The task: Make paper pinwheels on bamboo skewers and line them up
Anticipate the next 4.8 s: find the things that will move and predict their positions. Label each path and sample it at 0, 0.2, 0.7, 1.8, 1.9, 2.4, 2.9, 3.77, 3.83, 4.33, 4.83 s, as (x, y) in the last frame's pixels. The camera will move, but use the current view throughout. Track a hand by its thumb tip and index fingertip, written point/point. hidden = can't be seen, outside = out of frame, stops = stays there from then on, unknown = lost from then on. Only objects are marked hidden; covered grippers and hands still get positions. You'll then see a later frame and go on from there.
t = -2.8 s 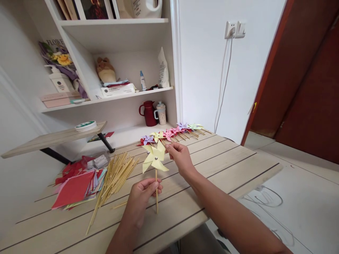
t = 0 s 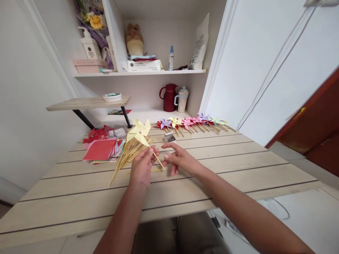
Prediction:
yellow paper pinwheel on a skewer: (140, 132) (137, 131) (140, 129) (169, 105) (181, 103) (199, 112) (193, 116) (193, 120) stops
left hand: (155, 148)/(154, 147) (154, 147)/(153, 146) (157, 146)/(156, 146) (171, 160)/(174, 155) (175, 163)/(179, 159) (174, 163)/(179, 159) (176, 164)/(179, 160) (175, 168)/(181, 169) (175, 168)/(181, 169) (177, 169)/(179, 172) (174, 170)/(176, 175)
right hand: (163, 155)/(162, 150) (160, 163)/(164, 156) (159, 164)/(162, 159) (185, 135)/(186, 137) (194, 132)/(195, 133) (207, 133)/(206, 135) (201, 133)/(200, 136) (205, 128)/(203, 135) (207, 128)/(204, 134) (213, 130)/(208, 134) (206, 138)/(204, 139)

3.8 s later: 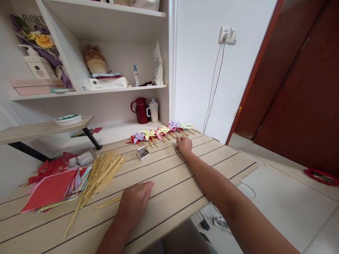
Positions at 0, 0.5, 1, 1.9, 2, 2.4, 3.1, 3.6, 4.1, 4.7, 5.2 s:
red paper square: (50, 190) (50, 190) (50, 190) (50, 190) (50, 190) (57, 186) (47, 194) (45, 195) (45, 193) (49, 167) (145, 154)
left hand: (149, 188)/(155, 187) (151, 188)/(154, 191) (149, 190)/(153, 195) (135, 183)/(142, 178) (119, 180)/(126, 174) (66, 200)/(66, 183) (48, 208)/(52, 194) (48, 209)/(52, 195) (45, 204)/(50, 200) (63, 170)/(67, 168) (143, 169)/(147, 163)
right hand: (177, 137)/(176, 144) (182, 138)/(180, 142) (178, 147)/(177, 148) (183, 140)/(183, 137) (186, 138)/(185, 135) (164, 150)/(159, 151) (155, 166)/(150, 170) (155, 166)/(150, 170) (155, 166)/(150, 170) (135, 160)/(132, 163) (144, 157)/(142, 155)

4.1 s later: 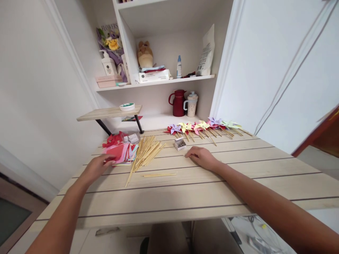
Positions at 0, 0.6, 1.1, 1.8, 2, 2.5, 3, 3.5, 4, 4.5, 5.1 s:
red paper square: (115, 153) (123, 136) (190, 142) (186, 146) (182, 151) (180, 148) (175, 145) (167, 143) (177, 144) (177, 144) (179, 143)
left hand: (115, 160)/(116, 159) (128, 141)/(129, 140) (184, 155)/(189, 151) (171, 145)/(177, 143) (181, 150)/(182, 148) (175, 147)/(176, 145) (170, 144)/(172, 142) (162, 144)/(163, 139) (171, 146)/(173, 140) (173, 145)/(177, 141) (175, 146)/(179, 143)
right hand: (192, 156)/(186, 158) (177, 145)/(172, 148) (185, 145)/(183, 142) (184, 146)/(183, 145) (181, 150)/(180, 149) (192, 139)/(186, 147) (186, 146)/(186, 145) (185, 154)/(181, 142) (181, 156)/(176, 153) (183, 152)/(182, 152) (183, 149)/(183, 153)

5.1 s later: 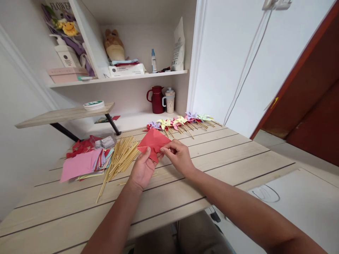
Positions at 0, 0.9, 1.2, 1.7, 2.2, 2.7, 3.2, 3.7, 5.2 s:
red paper square: (154, 143) (154, 146) (154, 146) (154, 148) (164, 152) (163, 143) (163, 145) (160, 147) (154, 148)
left hand: (151, 146)/(156, 142) (161, 151)/(159, 144) (160, 151)/(158, 146) (155, 151)/(154, 150) (159, 158)/(160, 150) (152, 147)/(145, 138) (164, 151)/(164, 146) (158, 149)/(156, 149) (153, 149)/(151, 149)
right hand: (161, 149)/(161, 152) (161, 149)/(164, 155) (161, 149)/(164, 151) (168, 144)/(176, 123) (164, 152)/(163, 148) (165, 147)/(167, 146) (164, 148)/(163, 147) (162, 149)/(161, 148) (166, 153)/(159, 149)

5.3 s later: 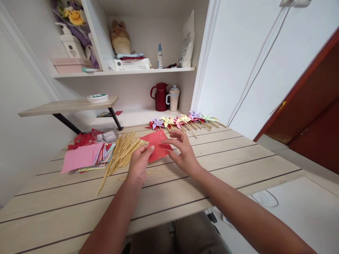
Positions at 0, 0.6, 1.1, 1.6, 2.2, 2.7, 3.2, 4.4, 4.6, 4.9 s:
red paper square: (157, 145) (158, 144) (151, 143) (156, 143) (157, 142) (158, 141) (159, 141) (165, 145) (168, 148) (168, 147)
left hand: (157, 146)/(154, 146) (157, 146)/(155, 147) (152, 145)/(149, 146) (158, 147)/(155, 148) (159, 147)/(155, 148) (160, 147)/(156, 148) (162, 148)/(158, 148) (161, 149)/(163, 149) (162, 150)/(164, 150) (164, 149)/(163, 145)
right hand: (169, 150)/(161, 145) (165, 150)/(162, 145) (160, 157)/(154, 155) (159, 155)/(160, 159) (162, 149)/(163, 153) (163, 150)/(164, 151) (164, 150)/(164, 152) (164, 150)/(165, 147) stops

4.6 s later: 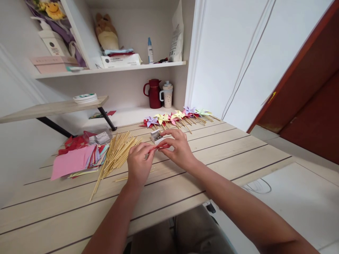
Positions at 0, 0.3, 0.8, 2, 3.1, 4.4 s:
red paper square: (162, 146) (162, 145) (162, 142) (143, 142) (150, 143) (153, 141)
left hand: (156, 149)/(158, 148) (157, 147)/(156, 144) (159, 145)/(157, 142) (139, 144)/(138, 144) (150, 146)/(147, 148) (154, 145)/(150, 145)
right hand: (159, 148)/(159, 148) (159, 148)/(160, 147) (162, 144)/(161, 143) (159, 153)/(153, 142) (154, 151)/(156, 153) (156, 148)/(161, 153)

